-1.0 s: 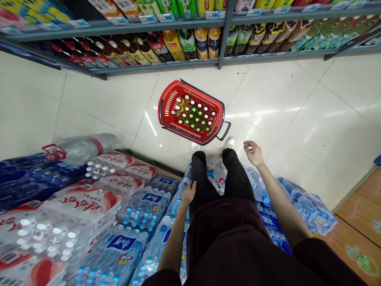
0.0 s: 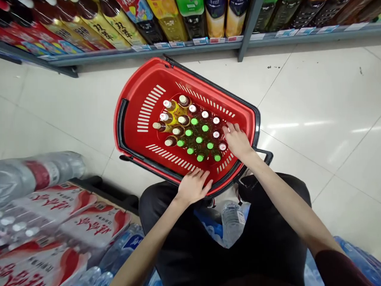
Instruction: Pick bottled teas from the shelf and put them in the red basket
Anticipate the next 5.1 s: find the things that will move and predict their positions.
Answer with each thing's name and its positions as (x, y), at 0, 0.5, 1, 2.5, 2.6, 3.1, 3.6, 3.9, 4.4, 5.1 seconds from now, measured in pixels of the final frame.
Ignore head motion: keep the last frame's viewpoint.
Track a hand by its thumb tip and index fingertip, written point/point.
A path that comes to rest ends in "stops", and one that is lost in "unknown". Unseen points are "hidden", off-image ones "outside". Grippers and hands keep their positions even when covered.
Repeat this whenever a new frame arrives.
red shopping basket: (187, 126) (186, 130) (181, 147) stops
green plum tea bottle with green cap: hidden hidden hidden (201, 165) (204, 168) (221, 185) (224, 188) (225, 188) (225, 196) (224, 200)
left hand: (212, 179)/(210, 172) (207, 160)/(206, 163) (200, 164)/(199, 158) (200, 174)/(197, 150) (200, 174)/(197, 152) (216, 182)/(212, 163) (217, 186)/(206, 174) (217, 187)/(206, 175) (220, 198)/(207, 192) (221, 203)/(207, 194)
right hand: (228, 134)/(222, 129) (229, 135)/(225, 133) (210, 151)/(214, 147) (209, 172)/(212, 160) (223, 171)/(225, 159) (229, 174)/(220, 169) (242, 167)/(229, 161) (241, 169)/(229, 162) (241, 166)/(232, 160) (235, 179)/(224, 158)

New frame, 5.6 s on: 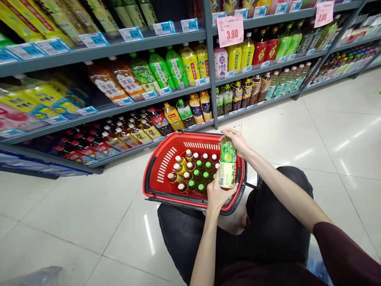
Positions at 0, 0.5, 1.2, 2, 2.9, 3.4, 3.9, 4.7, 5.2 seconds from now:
green plum tea bottle with green cap: (227, 162) (225, 170) (225, 169) (225, 169) (214, 164) (216, 165) (218, 163) (217, 162) (219, 160)
left hand: (235, 183)/(221, 168) (238, 193)/(226, 189) (238, 193)/(226, 188) (237, 192)/(226, 189) (207, 184)/(210, 177) (212, 177)/(199, 172) (217, 177)/(203, 171) (198, 179)/(210, 176) (204, 176)/(209, 173)
right hand: (222, 130)/(222, 132) (217, 142)/(213, 148) (219, 140)/(213, 147) (218, 140)/(214, 146) (217, 140)/(212, 142) (222, 148)/(222, 149) (225, 145)/(224, 146) (218, 138)/(217, 141) (220, 135)/(218, 138)

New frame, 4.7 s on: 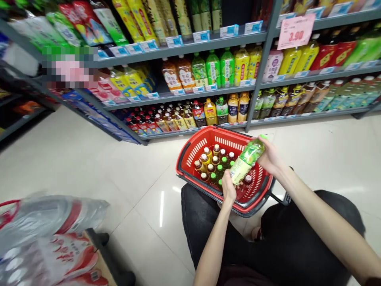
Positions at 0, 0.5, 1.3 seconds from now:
green plum tea bottle with green cap: (248, 160) (250, 158) (225, 160)
left hand: (226, 170)/(236, 172) (232, 169)/(235, 169) (209, 168)/(222, 164)
right hand: (256, 136)/(253, 140) (260, 133)/(255, 137) (223, 174)/(223, 152)

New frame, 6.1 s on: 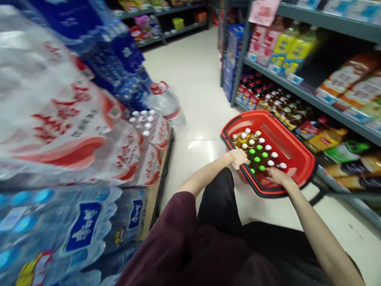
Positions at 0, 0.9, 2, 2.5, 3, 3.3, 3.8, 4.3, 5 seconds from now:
jasmine honey tea bottle with white cap: hidden hidden (267, 174) (277, 168) (291, 161) (302, 169) (297, 170) stops
left hand: (235, 166)/(241, 165) (239, 174)/(244, 172) (269, 175)/(272, 177) (278, 166)/(283, 166) (294, 158)/(295, 151) (312, 158)/(314, 154) (311, 154)/(311, 155) stops
right hand: (264, 177)/(262, 171) (265, 177)/(263, 178) (254, 179)/(255, 183) (278, 170)/(284, 163) (278, 168)/(288, 159) (292, 169)/(298, 165) (303, 169)/(292, 164) (308, 169)/(292, 165) (308, 169)/(293, 164)

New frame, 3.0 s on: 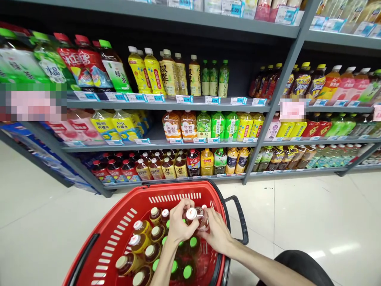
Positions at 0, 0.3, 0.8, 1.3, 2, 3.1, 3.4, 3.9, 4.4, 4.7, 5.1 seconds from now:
jasmine honey tea bottle with white cap: (199, 218) (211, 216) (210, 222) (210, 220) (210, 220) (198, 209) stops
left hand: (194, 218)/(188, 213) (205, 204)/(205, 194) (201, 200)/(206, 194) (202, 200)/(206, 195) (202, 200)/(207, 194) (179, 196)/(188, 193) (180, 200)/(188, 189) (181, 201)/(186, 193) (185, 200)/(190, 191) (187, 200)/(190, 189) (187, 202)/(187, 191)
right hand: (201, 233)/(200, 212) (205, 226)/(208, 210) (211, 215)/(207, 213) (214, 211)/(206, 215) (214, 211)/(206, 212) (206, 234)/(212, 211) (212, 226)/(213, 207) (203, 248)/(205, 221) (199, 249)/(207, 222) (199, 250)/(207, 224) (199, 249)/(204, 221)

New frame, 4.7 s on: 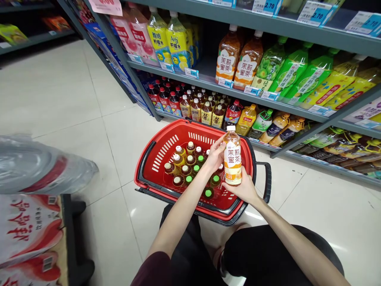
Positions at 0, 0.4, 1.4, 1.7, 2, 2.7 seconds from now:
left hand: (227, 142)/(229, 134) (227, 144)/(226, 135) (217, 141)/(217, 133) (218, 141)/(214, 136) (220, 142)/(216, 136) (218, 139)/(220, 134)
right hand: (223, 183)/(234, 169) (224, 183)/(232, 167) (255, 165)/(237, 175) (255, 166)/(237, 177) (254, 167)/(238, 175) (233, 179)/(244, 167)

